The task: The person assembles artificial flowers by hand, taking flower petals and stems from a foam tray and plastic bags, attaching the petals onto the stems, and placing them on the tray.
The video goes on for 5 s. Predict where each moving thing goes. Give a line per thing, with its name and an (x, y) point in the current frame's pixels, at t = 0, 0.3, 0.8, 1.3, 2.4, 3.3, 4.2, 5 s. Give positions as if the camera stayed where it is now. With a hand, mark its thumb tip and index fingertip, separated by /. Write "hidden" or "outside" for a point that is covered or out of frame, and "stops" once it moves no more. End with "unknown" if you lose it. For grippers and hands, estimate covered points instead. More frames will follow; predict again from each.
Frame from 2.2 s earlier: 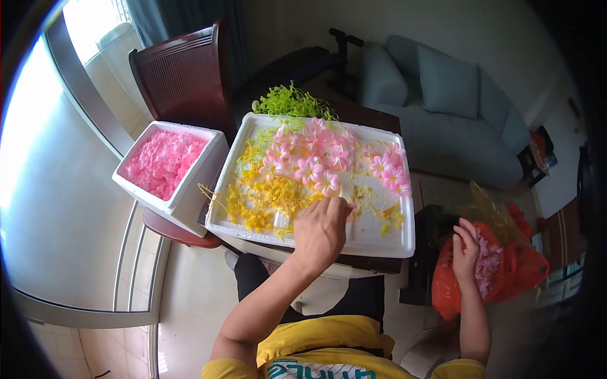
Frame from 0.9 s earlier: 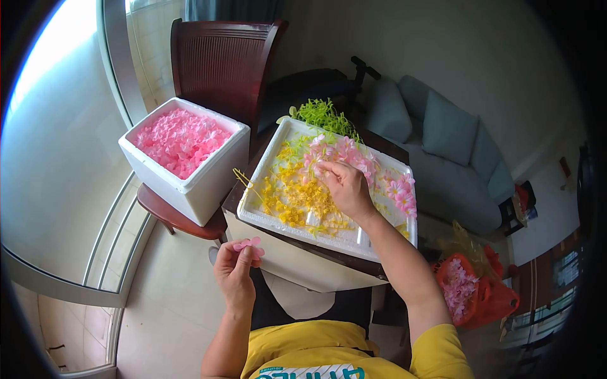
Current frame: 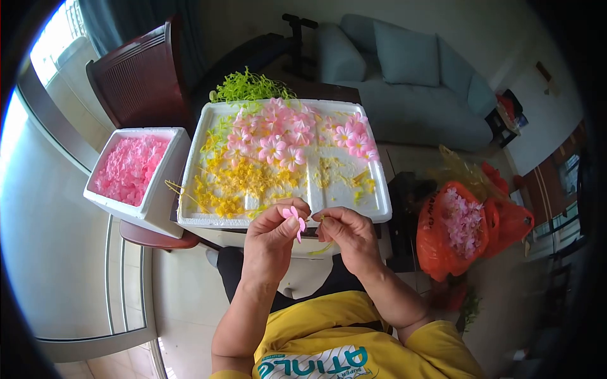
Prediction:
pink artificial flower: (295, 221) (310, 234) (320, 237) (333, 230) (350, 231) (341, 233) (339, 246) (331, 221)
thin green flower stem: (321, 237) (322, 253) (328, 255) (336, 251) (363, 226) (349, 230) (345, 237) (348, 209)
pink artificial flower: hidden hidden hidden hidden hidden (332, 202) (336, 219) (331, 194)
left hand: (294, 217)/(298, 213) (310, 231)/(316, 227) (321, 232)/(325, 229) (334, 228)/(336, 226) (294, 156)/(299, 146) (328, 199)/(336, 193) (338, 217)/(344, 214) (316, 193)/(318, 196)
right hand: (324, 222)/(316, 220) (324, 239)/(316, 239) (329, 241)/(325, 243) (336, 238)/(332, 235) (367, 231)/(362, 230) (356, 213)/(346, 212) (347, 229)/(342, 224) (354, 217)/(348, 209)

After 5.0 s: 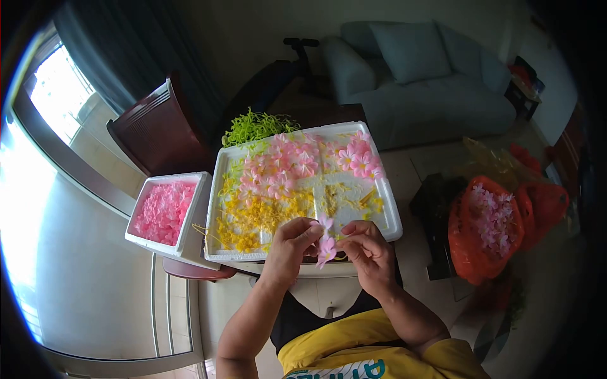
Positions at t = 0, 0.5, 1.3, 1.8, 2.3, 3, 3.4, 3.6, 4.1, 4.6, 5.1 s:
pink artificial flower: (326, 250) (343, 250) (344, 254) (327, 266) (327, 274) (328, 276) (329, 279) (334, 276) (487, 195) hidden hidden
thin green flower stem: (340, 238) (352, 245) (350, 239) (329, 244) (329, 251) (329, 256) hidden hidden hidden hidden hidden
pink artificial flower: (324, 225) (327, 247) (336, 259) (326, 268) (326, 276) (327, 279) (328, 280) (334, 279) (487, 193) hidden hidden
pink artificial flower: hidden hidden hidden (320, 237) (320, 244) (322, 246) (327, 249) (331, 244) (490, 194) hidden hidden
left hand: (313, 225)/(315, 227) (282, 185)/(269, 187) (287, 201)/(285, 196) (317, 235)/(320, 237) (319, 242)/(324, 244) (323, 244)/(326, 245) (327, 247)/(329, 247) (329, 244)/(331, 244) (304, 238)/(309, 234) (302, 249)/(306, 244) (296, 247)/(298, 240)
right hand: (346, 245)/(340, 238) (354, 248)/(345, 244) (353, 240)/(345, 240) (334, 249)/(329, 242) (335, 251)/(330, 248) (335, 256)/(331, 254) (336, 257)/(332, 256) (346, 253)/(340, 250) (497, 201)/(494, 198) (497, 218)/(497, 214) (464, 206)/(465, 189)

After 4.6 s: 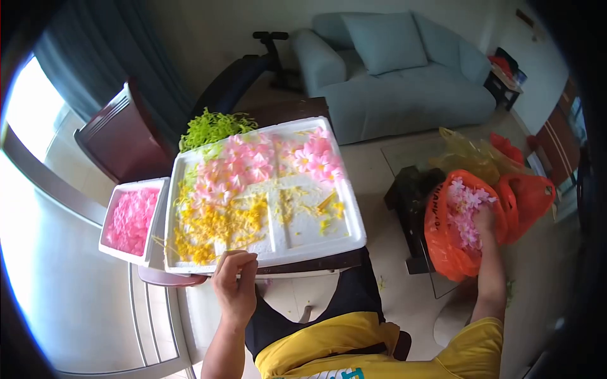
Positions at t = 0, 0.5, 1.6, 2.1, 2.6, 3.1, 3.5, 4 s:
pink artificial flower: hidden hidden (219, 224) (208, 247) (227, 251) (267, 265) (272, 274) (274, 271)
thin green flower stem: hidden hidden hidden (231, 126) (256, 226) (288, 289) (288, 295) (289, 296)
left hand: (252, 264)/(255, 259) (245, 261)/(245, 255) (222, 235)/(212, 222) (213, 253)/(204, 244) (223, 252)/(224, 245) (262, 263)/(271, 255) (271, 272)/(276, 265) (275, 270)/(277, 269)
right hand: (477, 213)/(477, 209) (439, 206)/(440, 188) (245, 131)/(240, 125) (237, 124)/(234, 121) (262, 228)/(261, 231) (283, 274)/(276, 269) (287, 278)/(282, 278) (286, 276)/(285, 277)

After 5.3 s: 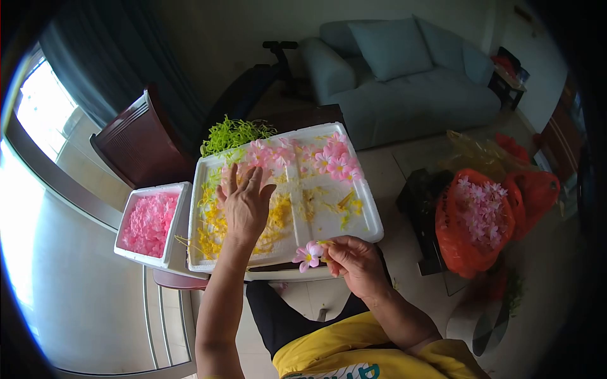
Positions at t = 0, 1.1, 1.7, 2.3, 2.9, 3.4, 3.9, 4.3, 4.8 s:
pink artificial flower: (309, 256) (306, 289) (305, 290) (306, 289) (281, 278) (297, 259) (299, 262) (306, 271) (307, 278)
thin green flower stem: (325, 248) (319, 285) (319, 288) (316, 286) (293, 266) (317, 251) (315, 252) (313, 255) (314, 262)
pink artificial flower: hidden (296, 266) (307, 266) (304, 265) (281, 251) (296, 257) (298, 261) (305, 272) (306, 280)
pink artificial flower: hidden hidden hidden hidden hidden hidden (225, 200) (295, 243) (303, 250)
left hand: (269, 186)/(258, 171) (297, 266)/(300, 264) (305, 266)/(307, 261) (306, 266)/(306, 264) (275, 251)/(278, 250) (240, 191)/(238, 183) (230, 203)/(228, 198) (295, 237)/(297, 234) (302, 247)/(304, 244)
right hand: (331, 249)/(324, 244) (314, 270)/(308, 270) (315, 270)/(311, 270) (315, 271)/(310, 272) (301, 273)/(294, 264) (324, 256)/(316, 254) (323, 251)/(313, 250) (324, 245)/(314, 244) (320, 252)/(311, 251)

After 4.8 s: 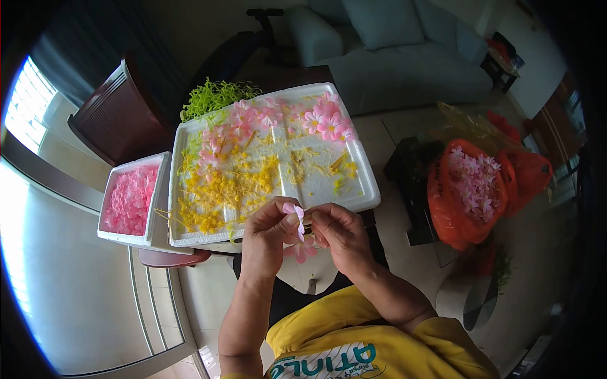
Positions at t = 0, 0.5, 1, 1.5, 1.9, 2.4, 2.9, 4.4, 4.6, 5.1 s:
pink artificial flower: (302, 248) (303, 248) (312, 247) (461, 180) (502, 180) hidden hidden hidden hidden hidden
pink artificial flower: (301, 250) (302, 250) (311, 249) (458, 182) (500, 180) hidden hidden hidden hidden hidden
pink artificial flower: (296, 216) (297, 215) (308, 213) (464, 176) (504, 178) hidden hidden hidden hidden hidden
handful of green stems: (213, 97) (213, 97) (213, 97) (213, 97) (213, 97) (213, 97) (213, 97) (195, 76) (189, 75) (272, 150)
left hand: (295, 213)/(298, 209) (300, 215)/(302, 212) (308, 216)/(308, 212) (307, 231)/(312, 223) (310, 236)/(316, 226) (307, 232)/(309, 222) (301, 228)/(303, 219) (192, 84)/(197, 80) (179, 80)/(182, 76) (230, 140)/(235, 122)
right hand: (315, 217)/(305, 217) (312, 220)/(307, 221) (318, 219)/(313, 218) (470, 186)/(471, 178) (505, 184)/(506, 179) (494, 195)/(497, 189) (385, 177)/(376, 168) (369, 177)/(367, 158) (363, 188)/(364, 168) (353, 197)/(353, 176)

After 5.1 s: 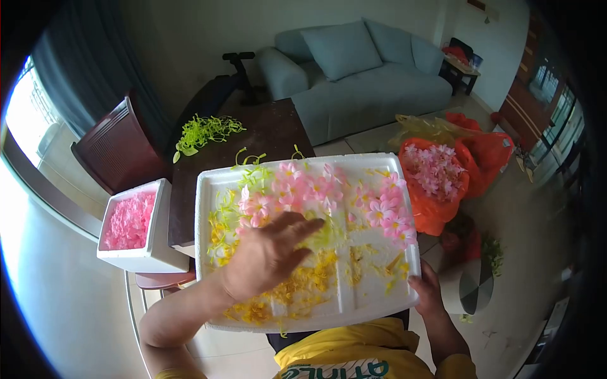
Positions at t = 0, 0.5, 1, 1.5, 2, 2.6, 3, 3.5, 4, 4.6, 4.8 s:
white foam tray: (308, 242) (316, 240) (320, 250) (325, 260) (327, 268) (330, 267) (325, 268) stops
handful of green stems: (322, 233) (341, 261) stops
thin green flower stem: hidden hidden hidden hidden hidden hidden (312, 277) (318, 285) (323, 289) (327, 276) (326, 281)
left hand: (299, 242)/(307, 220) (279, 151)/(266, 152) (303, 144)/(301, 146) (348, 254)/(347, 240) (254, 223)/(258, 218) (315, 267)/(315, 256) (308, 277)/(307, 272) (306, 285)/(304, 282) (321, 293)/(317, 292) (277, 267)/(273, 265) (284, 267)/(277, 266)
right hand: (411, 282)/(408, 258) (417, 278)/(415, 252) (415, 277)/(413, 254) (413, 273)/(409, 258) (409, 272)/(403, 263) (409, 274)/(414, 253) (356, 282)/(353, 265) (334, 291)/(327, 281) (324, 291)/(321, 287) (326, 283)/(320, 282) (325, 283)/(318, 280)

